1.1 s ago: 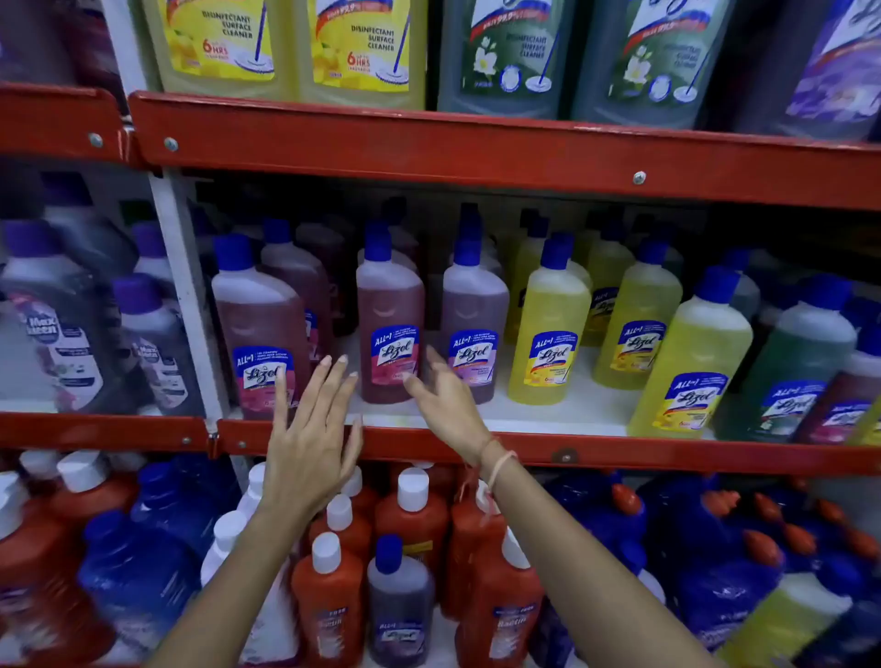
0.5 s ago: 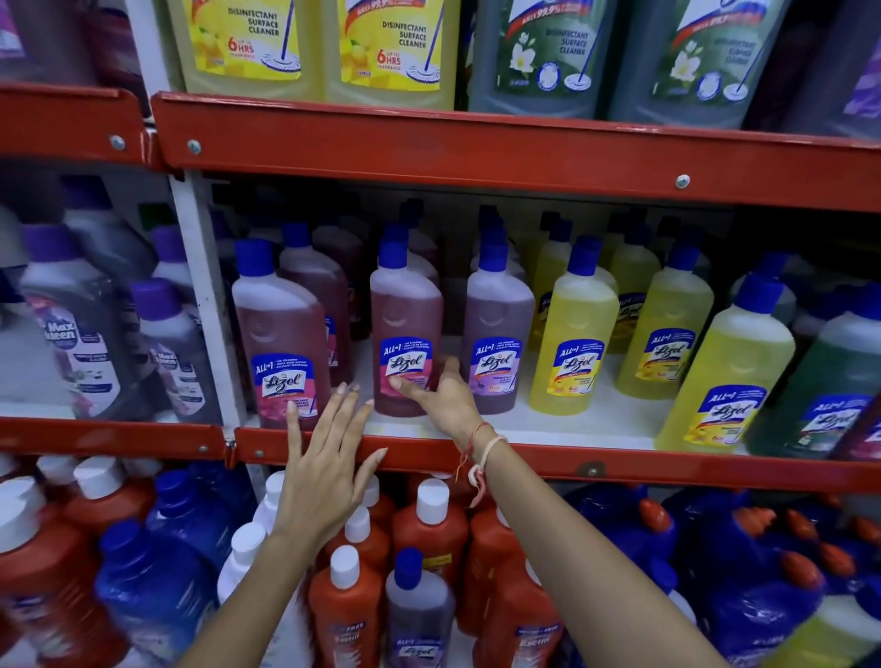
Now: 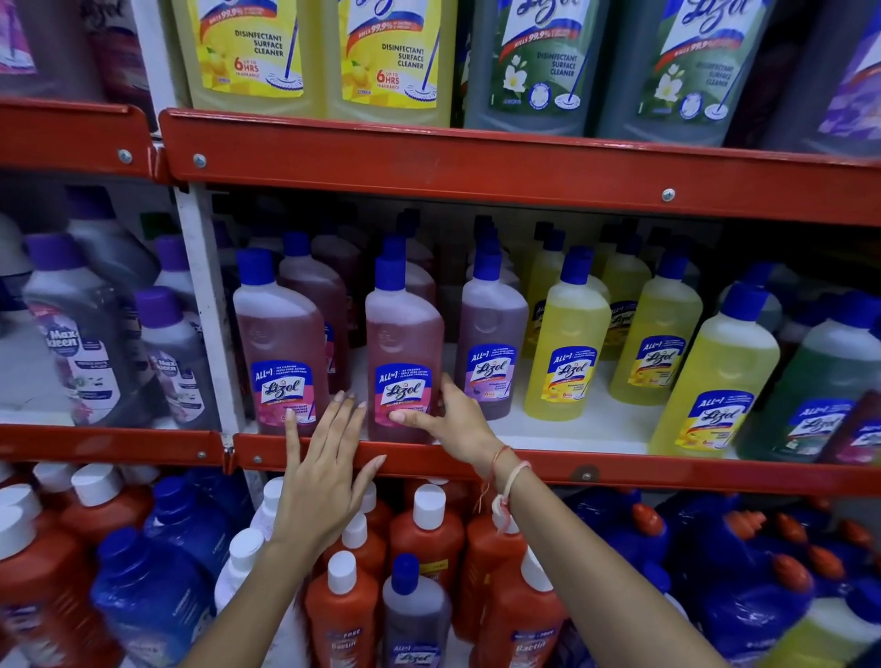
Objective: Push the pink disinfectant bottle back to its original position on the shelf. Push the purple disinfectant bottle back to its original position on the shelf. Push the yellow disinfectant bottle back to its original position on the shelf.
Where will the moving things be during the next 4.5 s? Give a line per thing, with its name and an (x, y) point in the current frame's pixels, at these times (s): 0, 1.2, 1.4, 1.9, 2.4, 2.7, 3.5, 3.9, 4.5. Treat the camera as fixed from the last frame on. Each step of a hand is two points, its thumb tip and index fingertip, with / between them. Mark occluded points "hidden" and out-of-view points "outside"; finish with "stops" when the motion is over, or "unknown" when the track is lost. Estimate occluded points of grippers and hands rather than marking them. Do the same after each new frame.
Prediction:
purple Lizol disinfectant bottle: (491, 339) (490, 342) (489, 346) (497, 364) stops
yellow Lizol disinfectant bottle: (569, 342) (569, 342) (569, 342) (569, 342) (569, 342) (569, 344) (584, 369) (590, 372) (593, 372)
left hand: (378, 453)/(357, 402) (382, 452)/(357, 406) (383, 452)/(356, 405) (383, 453)/(356, 407) (383, 452)/(355, 411) (385, 453)/(355, 411) (386, 454)/(357, 414) (386, 453)/(358, 415) (344, 388)/(366, 363)
right hand: (390, 415)/(419, 386) (476, 378)/(498, 358) (481, 387)/(499, 362) (492, 414)/(508, 382) (520, 409)/(534, 380) (563, 372)/(595, 349) (567, 412)/(577, 385) (571, 412)/(615, 376) (449, 382)/(434, 375)

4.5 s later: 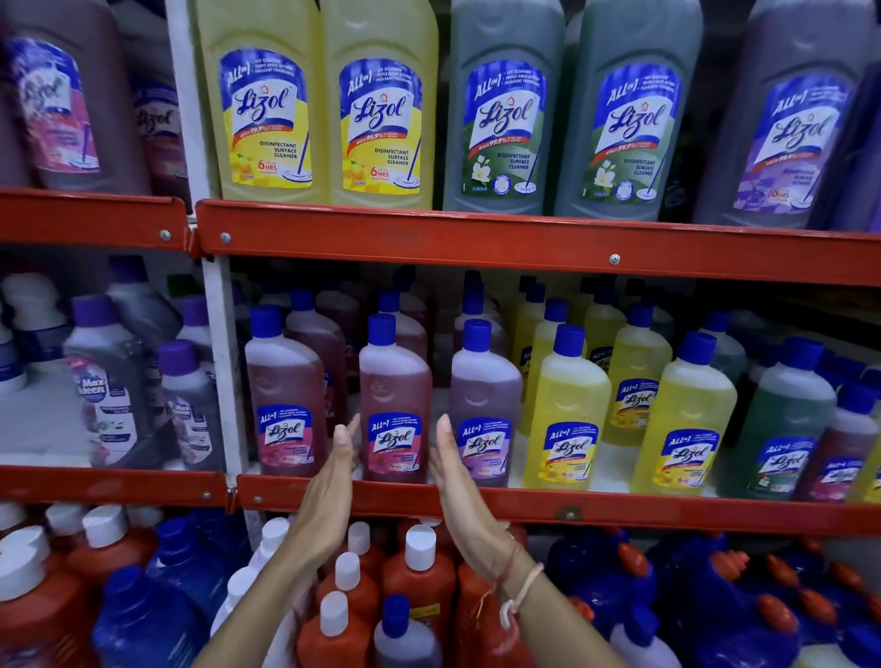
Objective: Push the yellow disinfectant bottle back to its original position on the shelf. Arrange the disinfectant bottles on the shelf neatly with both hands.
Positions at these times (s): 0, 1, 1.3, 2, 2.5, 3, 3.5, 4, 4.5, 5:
yellow Lizol disinfectant bottle: (569, 413) (569, 413) (569, 413) (569, 413) (569, 413) (569, 413) (569, 413) (569, 412) (591, 414) (587, 413)
left hand: (339, 428)/(360, 406) (350, 419)/(372, 412) (376, 441)/(410, 445) (460, 428)/(460, 410) (453, 425)/(459, 411) (448, 429)/(457, 414) (447, 429)/(459, 416) (551, 436)/(547, 433) (550, 420)/(579, 427) (537, 428)/(564, 427)
right hand: (434, 423)/(422, 417) (430, 430)/(416, 424) (532, 446)/(503, 445) (524, 431)/(514, 418) (528, 435)/(516, 424) (541, 434)/(498, 442) (540, 435)/(502, 444) (624, 437)/(605, 427) (636, 433)/(609, 421) (650, 429)/(612, 424)

